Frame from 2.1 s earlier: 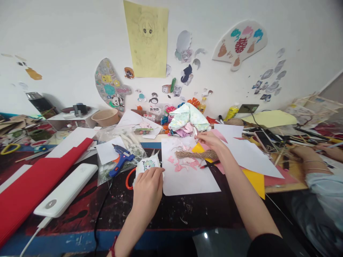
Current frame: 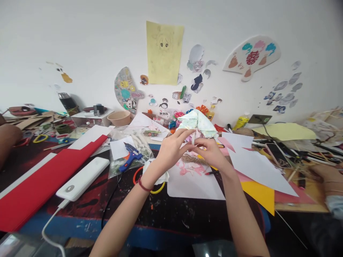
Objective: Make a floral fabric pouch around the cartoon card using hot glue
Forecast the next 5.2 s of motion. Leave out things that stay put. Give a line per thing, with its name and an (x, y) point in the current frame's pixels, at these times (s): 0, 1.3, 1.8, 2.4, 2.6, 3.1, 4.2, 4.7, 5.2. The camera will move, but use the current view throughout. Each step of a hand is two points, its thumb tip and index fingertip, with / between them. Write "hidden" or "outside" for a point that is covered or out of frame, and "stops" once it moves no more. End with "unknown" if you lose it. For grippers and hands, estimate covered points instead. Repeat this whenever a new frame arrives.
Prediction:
thin roll of double-sided tape: (193, 140) (172, 146) (172, 152) (171, 154) (170, 152) (177, 151) (176, 154) (169, 148) (168, 149)
left hand: (193, 145)/(195, 133) (172, 152)/(172, 147) (161, 143)/(161, 145) (156, 139)/(156, 143) (151, 136)/(152, 139) (150, 139)/(150, 143) (169, 151)/(168, 154) (166, 151)/(164, 153) (165, 154)/(164, 155)
right hand: (189, 147)/(193, 153) (168, 154)/(172, 160) (173, 159)/(172, 163) (174, 149)/(176, 159) (176, 149)/(173, 156) (174, 149)/(175, 154) (174, 154)/(173, 158) (178, 149)/(175, 145) (179, 146)/(179, 148)

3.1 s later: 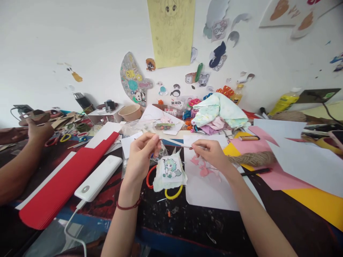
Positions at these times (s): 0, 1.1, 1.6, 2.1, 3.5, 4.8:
thin roll of double-sided tape: (196, 148) (196, 153) (185, 146) (184, 148) (182, 148) (188, 146)
left hand: (159, 135)/(160, 141) (185, 149)/(185, 152) (182, 150)/(179, 153) (181, 154)/(179, 155) (172, 149)/(172, 151) (178, 152)/(186, 141)
right hand: (192, 145)/(193, 152) (193, 154)/(191, 159) (198, 147)/(193, 141) (198, 143)/(199, 144) (205, 136)/(192, 136) (196, 147)/(197, 147)

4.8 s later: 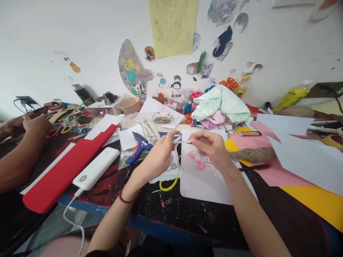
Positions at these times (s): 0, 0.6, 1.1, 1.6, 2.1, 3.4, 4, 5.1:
cartoon card with white back: (173, 163) (173, 163) (173, 163) (173, 163) (173, 163) (173, 163) (173, 163) (158, 167)
small pale floral fabric piece: (169, 173) (169, 173) (169, 173) (169, 173) (169, 173) (169, 173) (169, 173) (159, 175)
thin roll of double-sided tape: (183, 139) (183, 132) (189, 142) (191, 145) (211, 134) (193, 148) (276, 135) (265, 146)
left hand: (172, 145)/(181, 134) (173, 138)/(173, 139) (179, 143)/(178, 145) (182, 145)/(181, 142) (177, 143)/(178, 145) (189, 152)/(186, 134) (174, 161)/(182, 154) (147, 177)/(144, 169)
right hand: (191, 141)/(193, 140) (197, 133)/(195, 131) (184, 145)/(184, 143) (185, 146)/(185, 147) (200, 131)/(201, 133) (187, 156)/(188, 122) (271, 135)/(287, 114) (167, 177)/(164, 163)

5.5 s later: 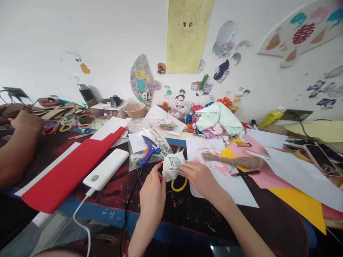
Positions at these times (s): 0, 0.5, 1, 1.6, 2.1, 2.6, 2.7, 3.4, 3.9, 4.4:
cartoon card with white back: (175, 163) (182, 159) (193, 163) (197, 164) (195, 165) (196, 161) (196, 161) (202, 163) (204, 168) (204, 168)
small pale floral fabric piece: (172, 172) (185, 169) stops
left hand: (162, 177)/(161, 166) (170, 170)/(169, 175) (188, 165)/(186, 170) (191, 166)/(188, 171) (188, 164)/(185, 168) (186, 160)/(181, 163) (186, 159)/(180, 163) (207, 165)/(189, 149) (194, 161)/(185, 143) (194, 163)/(186, 144)
right hand: (182, 171)/(179, 171) (193, 157)/(192, 160) (199, 161)/(198, 164) (201, 165)/(199, 165) (201, 164)/(202, 170) (201, 163)/(205, 174) (200, 163)/(200, 168) (205, 167)/(206, 173) (216, 168)/(212, 180) (209, 174)/(211, 177)

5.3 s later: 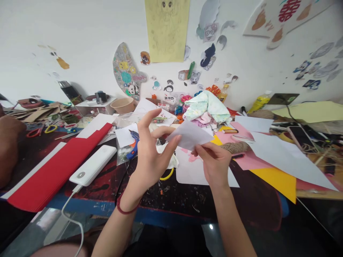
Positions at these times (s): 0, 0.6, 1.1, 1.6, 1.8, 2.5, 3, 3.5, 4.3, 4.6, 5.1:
cartoon card with white back: (190, 136) (204, 98) (217, 55) (219, 62) (218, 64) (215, 66) (217, 66) (207, 67) (208, 67) (209, 68) (202, 75)
left hand: (178, 137)/(166, 112) (183, 92)/(170, 55) (212, 72)/(217, 58) (212, 74)/(220, 68) (209, 77)/(218, 71) (209, 79)/(214, 75) (206, 78)/(214, 73) (203, 78)/(205, 76) (206, 78)/(206, 80) (202, 78)/(205, 81) (197, 76)/(188, 70)
right hand: (195, 147)/(196, 149) (209, 111)/(210, 121) (220, 72)/(216, 84) (223, 79)/(224, 82) (221, 81)/(226, 84) (219, 82)/(224, 85) (218, 83)/(221, 86) (210, 84)/(210, 85) (211, 83)/(213, 89) (211, 85)/(213, 92) (211, 83)/(210, 86)

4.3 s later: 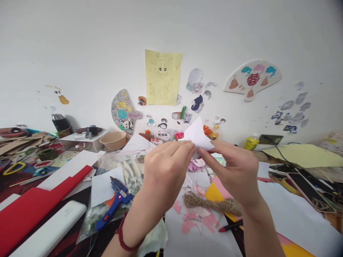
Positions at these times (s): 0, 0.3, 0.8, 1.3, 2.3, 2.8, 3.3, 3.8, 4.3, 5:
cartoon card with white back: (197, 136) (198, 136) (191, 140) (189, 143) (194, 146) (196, 146) (196, 147) (197, 147) (196, 146) (194, 146)
left hand: (196, 148)/(196, 148) (191, 147)/(195, 149) (186, 141)/(177, 134) (185, 136)/(183, 141) (192, 141)/(186, 141) (193, 146)/(193, 150) (192, 147)/(195, 153) (192, 146)/(194, 151) (193, 146)/(194, 153) (195, 146)/(195, 153)
right hand: (202, 151)/(204, 159) (202, 152)/(204, 161) (201, 149)/(201, 151) (192, 152)/(194, 160) (202, 146)/(201, 153) (202, 148)/(197, 148) (201, 149)/(196, 149) (203, 148)/(199, 150) (202, 149)/(196, 149) (201, 150)/(195, 149)

